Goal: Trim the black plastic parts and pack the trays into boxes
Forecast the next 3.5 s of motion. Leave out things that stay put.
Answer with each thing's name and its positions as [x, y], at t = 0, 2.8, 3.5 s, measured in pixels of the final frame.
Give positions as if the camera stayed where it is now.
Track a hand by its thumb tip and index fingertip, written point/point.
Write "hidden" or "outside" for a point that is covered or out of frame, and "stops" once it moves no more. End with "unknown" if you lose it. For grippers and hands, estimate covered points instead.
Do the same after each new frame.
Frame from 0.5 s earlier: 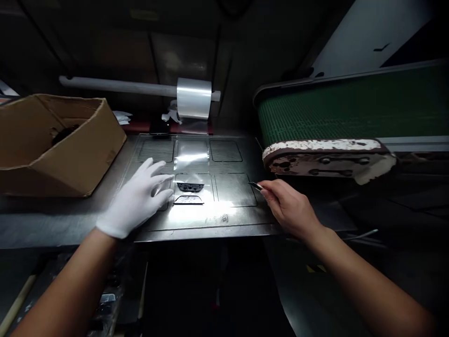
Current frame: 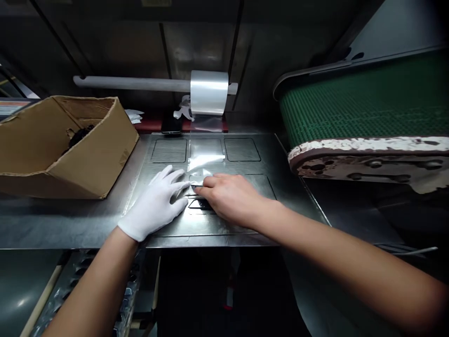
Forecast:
cream utility knife: [196, 193] [282, 191] [282, 191]
left hand: [187, 198]/[191, 183] [113, 251]/[112, 265] [213, 194]/[215, 191]
right hand: [209, 195]/[202, 196] [224, 287]/[223, 288] [230, 287]/[225, 288]

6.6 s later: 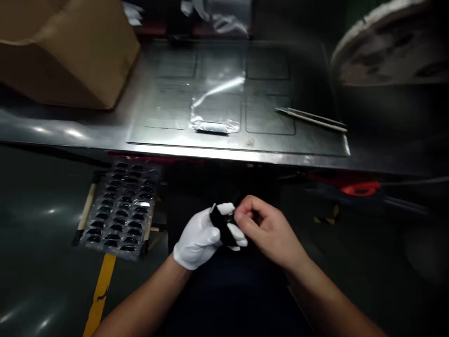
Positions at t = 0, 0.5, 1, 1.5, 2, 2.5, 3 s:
black plastic part: [222, 227] [234, 232] [233, 232] [231, 236] [230, 226] [226, 223] [224, 214]
left hand: [222, 234]/[234, 209] [225, 231]/[240, 210] [224, 234]/[240, 210] [228, 249]/[240, 219] unknown
right hand: [237, 216]/[242, 222] [248, 218]/[244, 228] [245, 223]/[243, 231] [245, 229]/[240, 233] [245, 232]/[241, 224] [237, 220]/[234, 218] [233, 221]/[235, 225]

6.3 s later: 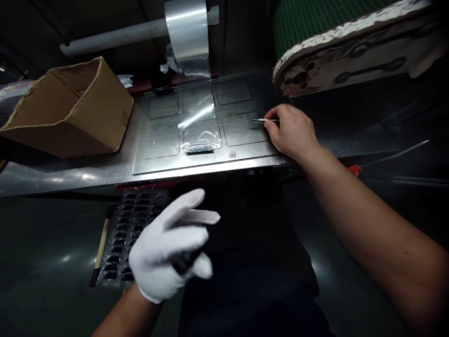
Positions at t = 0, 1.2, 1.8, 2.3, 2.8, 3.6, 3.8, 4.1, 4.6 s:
cream utility knife: [270, 121] [226, 220] [229, 227] [233, 225] [238, 204] [233, 208] [238, 200] [241, 209] [227, 215]
black plastic part: [186, 259] [216, 224] [219, 227] [215, 223] [220, 225] [225, 227] [215, 218] [207, 211] [201, 212]
left hand: [203, 264]/[198, 224] [210, 219]/[229, 205] [211, 220]/[229, 213] [206, 217]/[224, 210] [214, 221]/[229, 211] [226, 218]/[238, 217] [210, 212]/[222, 206] [200, 208]/[208, 200] [200, 211]/[202, 203]
right hand: [264, 121]/[263, 119] [236, 224]/[224, 223] [239, 232]/[227, 229] [243, 230]/[224, 223] [249, 208]/[227, 198] [241, 206]/[234, 203] [247, 204]/[238, 201] [247, 213]/[234, 204] [235, 216]/[233, 214]

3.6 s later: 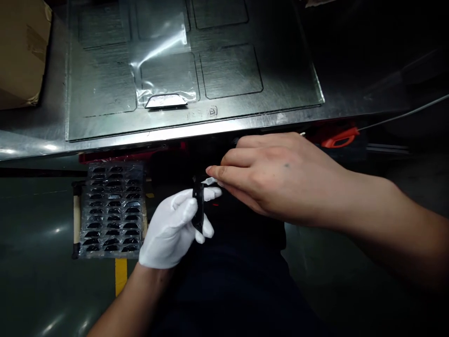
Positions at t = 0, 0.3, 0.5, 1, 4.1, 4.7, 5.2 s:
cream utility knife: [212, 181] [217, 171] [219, 182] [204, 190] [313, 78] stops
black plastic part: [199, 206] [184, 197] [174, 188] [167, 190] hidden [203, 179] [167, 166]
orange air blow gun: [340, 139] [340, 139] [340, 139] [340, 139] [341, 183] [334, 140] [344, 140]
left hand: [199, 196]/[216, 192] [175, 191]/[194, 181] [158, 185]/[173, 174] [158, 190]/[166, 178] [225, 179]/[221, 176] [208, 175]/[207, 166] [166, 166]/[168, 151]
right hand: [219, 180]/[212, 175] [226, 178]/[215, 173] [226, 190]/[210, 178] [211, 193]/[210, 189] [325, 185]/[326, 190] [320, 144]/[315, 147] [179, 173]/[179, 176]

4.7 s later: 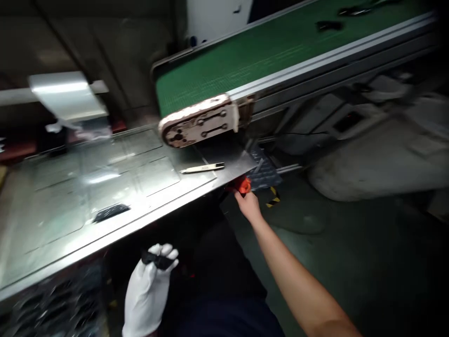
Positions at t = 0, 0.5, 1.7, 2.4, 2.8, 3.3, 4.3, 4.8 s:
cream utility knife: [203, 168] [203, 168] [202, 166] [108, 200] [182, 173] [185, 167] [190, 166] [190, 166]
black plastic part: [112, 213] [112, 213] [112, 213] [112, 213] [112, 213] [118, 207] [107, 305] hidden
black plastic part: [157, 259] [114, 267] [112, 193] stops
left hand: [155, 258]/[158, 245] [112, 269]/[115, 253] unknown
right hand: [238, 192]/[239, 193] [121, 274]/[122, 276] [202, 170]/[203, 164] [111, 196]/[108, 196] [179, 172]/[174, 170] [188, 167]/[185, 161] [152, 290]/[160, 289] [160, 280]/[166, 279]

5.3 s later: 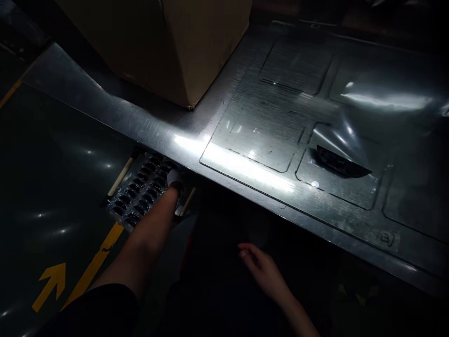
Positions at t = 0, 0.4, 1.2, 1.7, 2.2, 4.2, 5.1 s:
black plastic part: [342, 164] [342, 164] [383, 178] [402, 180] [373, 174] [353, 180] [353, 180]
left hand: [190, 169]/[186, 171] [173, 170]/[172, 175] [358, 173]/[349, 169] [411, 135]/[432, 139] [365, 179]/[353, 178] unknown
right hand: [241, 251]/[238, 248] [253, 250]/[247, 246] [269, 252]/[260, 247] stops

